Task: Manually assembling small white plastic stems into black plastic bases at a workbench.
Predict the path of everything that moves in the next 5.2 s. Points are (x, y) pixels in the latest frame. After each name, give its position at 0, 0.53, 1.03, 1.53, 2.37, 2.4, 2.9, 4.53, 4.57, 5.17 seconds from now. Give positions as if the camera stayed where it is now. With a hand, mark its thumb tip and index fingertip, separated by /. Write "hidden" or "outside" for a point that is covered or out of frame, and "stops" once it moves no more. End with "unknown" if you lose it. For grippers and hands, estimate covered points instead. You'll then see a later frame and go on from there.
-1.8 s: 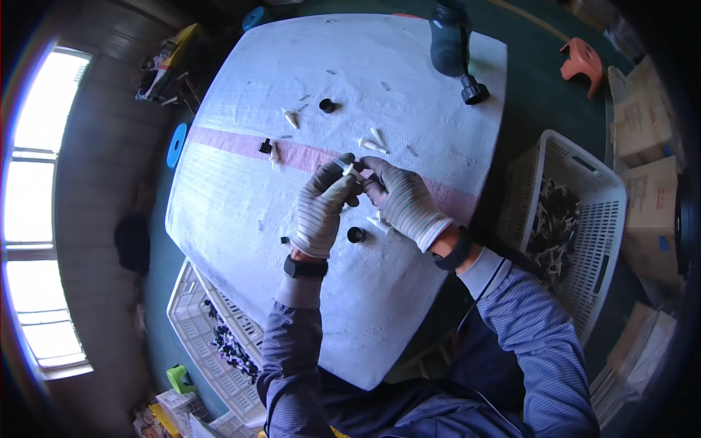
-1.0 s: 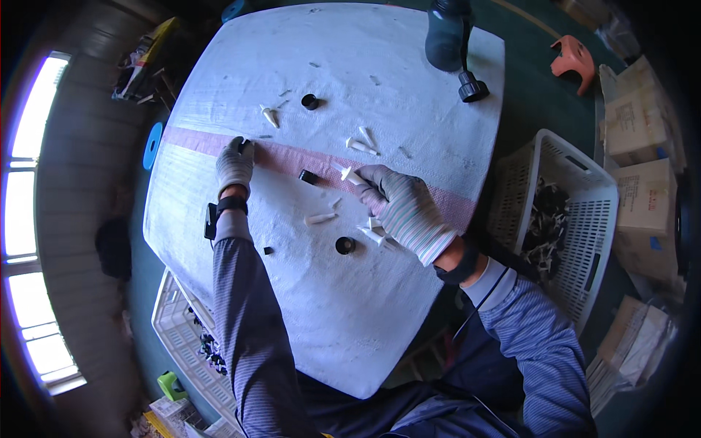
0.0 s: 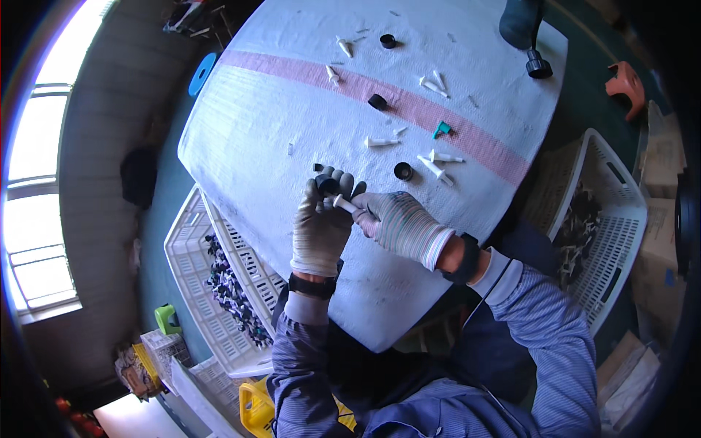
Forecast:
black plastic base with neck: (329, 187) (335, 193) (335, 203) (344, 218) (358, 242) (357, 242) hidden hidden hidden (357, 247)
left hand: (308, 183)/(324, 170) (322, 193)/(335, 179) (335, 208)/(341, 186) (351, 225)/(342, 207) (385, 243)/(372, 225) (384, 243)/(372, 225) (388, 257)/(379, 235) (387, 237)/(378, 220) (387, 237)/(378, 219) (385, 236)/(377, 226)
right hand: (358, 208)/(362, 211) (351, 207)/(360, 210) (357, 219)/(363, 217) (362, 227)/(364, 221) (383, 212)/(376, 204) (378, 213)/(371, 204) (335, 263)/(342, 249) (340, 269)/(338, 254) (340, 269)/(339, 254) (349, 207)/(345, 201)

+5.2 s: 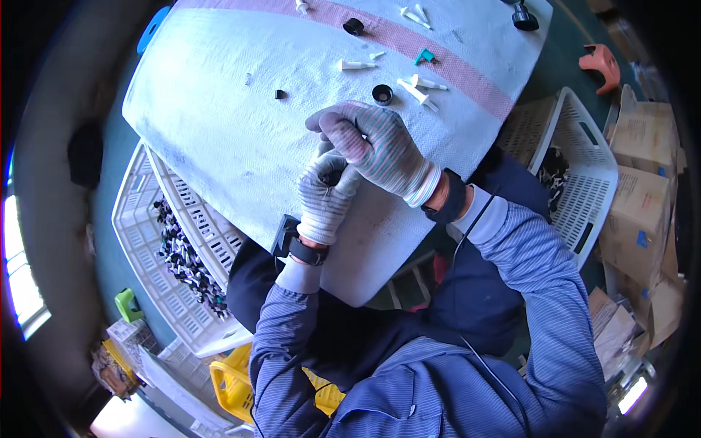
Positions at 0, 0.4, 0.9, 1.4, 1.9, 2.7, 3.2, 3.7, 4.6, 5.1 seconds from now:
black plastic base with neck: (334, 175) (332, 175) (334, 169) (331, 167) (290, 157) (335, 159) (322, 175) (326, 175) (339, 169) (339, 173)
green pump head: (425, 56) (425, 56) (425, 56) (425, 56) (425, 56) (425, 56) (419, 61) (407, 58) (324, 154) (332, 165)
left hand: (359, 170)/(349, 160) (358, 168)/(347, 158) (359, 163)/(346, 155) (358, 156)/(347, 158) (329, 134)/(323, 138) (356, 151)/(346, 141) (354, 169)/(340, 163) (359, 166)/(349, 167) (363, 168)/(354, 165) (362, 171)/(353, 173)
right hand: (327, 125)/(319, 122) (328, 130)/(325, 126) (334, 131)/(331, 125) (335, 130)/(334, 122) (340, 124)/(339, 118) (395, 73)/(397, 74) (426, 53)/(425, 42) (407, 59)/(408, 51) (333, 149)/(317, 137) (343, 172)/(318, 151)

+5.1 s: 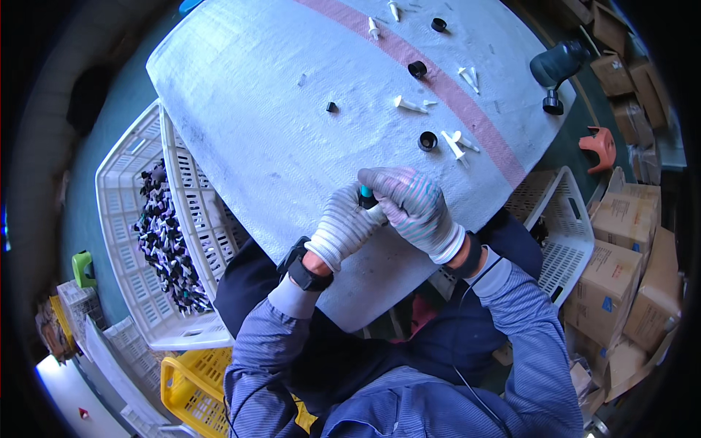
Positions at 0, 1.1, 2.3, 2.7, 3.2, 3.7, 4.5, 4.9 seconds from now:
black plastic base with neck: (367, 200) (371, 203) hidden hidden (273, 195) hidden hidden hidden
green pump head: (365, 192) (371, 196) hidden (355, 193) (256, 188) hidden hidden hidden
left hand: (392, 205)/(378, 204) (386, 193)/(384, 180) (374, 204)/(372, 192) (374, 192)/(372, 178) (291, 188)/(288, 173) (174, 213)/(169, 204) (335, 211)/(325, 197) (318, 213)/(312, 198)
right hand: (379, 201)/(365, 176) (372, 185)/(370, 175) (299, 181)/(328, 183) (349, 152)/(342, 143) (379, 159)/(371, 157) (377, 186)/(376, 180) (394, 211)/(389, 205) (379, 221)/(380, 213)

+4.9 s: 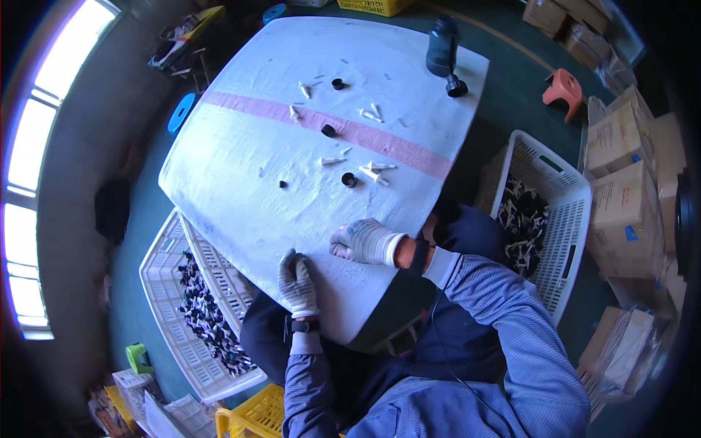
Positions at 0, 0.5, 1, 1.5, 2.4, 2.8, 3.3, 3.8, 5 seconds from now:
black round cap: (337, 83) (337, 83) (337, 83) (337, 83) (337, 83) (337, 83) (354, 122) (346, 147) (346, 147)
black round cap: (329, 130) (329, 130) (329, 130) (329, 130) (329, 130) (329, 130) (334, 141) (347, 149) (347, 149)
white plastic stem: (376, 109) (376, 109) (376, 109) (376, 109) (376, 109) (376, 109) (369, 117) (350, 103) hidden
white plastic stem: (369, 115) (369, 115) (369, 115) (369, 115) (369, 115) (369, 115) (366, 130) (397, 171) hidden
left hand: (300, 261)/(293, 252) (304, 248)/(302, 243) (283, 205)/(273, 197) (295, 160)/(287, 153) (299, 102)/(276, 101) (319, 78)/(312, 72) (357, 108)/(363, 105) (353, 65)/(347, 60) (372, 98)/(376, 91)
right hand: (334, 251)/(338, 246) (341, 233)/(346, 226) (348, 236)/(352, 227) (343, 251)/(347, 239) (343, 272)/(347, 266) (349, 278)/(349, 269) (356, 273)/(354, 268) (354, 267)/(352, 262) (391, 135)/(395, 117)

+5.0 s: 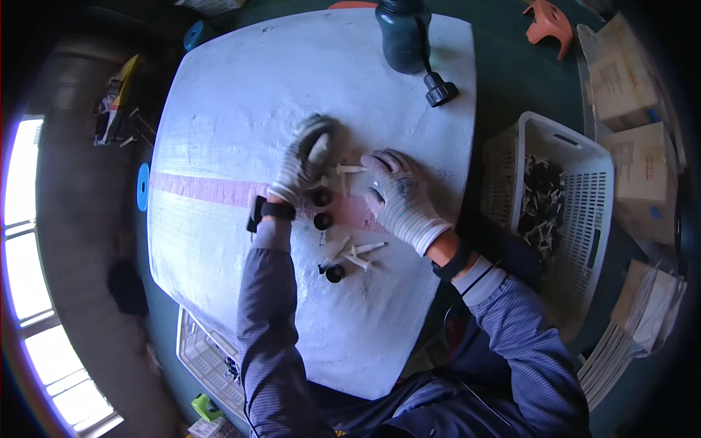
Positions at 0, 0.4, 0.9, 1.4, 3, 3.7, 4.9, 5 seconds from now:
black round cap: (322, 197) (324, 203) (328, 223) (331, 242) hidden hidden hidden hidden
black round cap: (323, 221) (323, 221) (331, 234) (320, 254) hidden hidden hidden hidden
white crate of black and white parts: (551, 208) (551, 208) (551, 208) (551, 208) (551, 208) (539, 220) (557, 134) (557, 134)
left hand: (329, 142)/(332, 124) (306, 158)/(310, 146) (342, 208)/(348, 183) (319, 267)/(308, 232) (348, 315)/(336, 306) (347, 311)/(334, 300) (341, 321)/(332, 313) (341, 320)/(331, 313)
right hand: (371, 187)/(369, 158) (355, 202)/(353, 173) (355, 212)/(347, 188) (372, 209)/(367, 189) (399, 296)/(399, 275) (523, 315)/(524, 309) (511, 290)/(514, 281) (506, 296)/(509, 287)

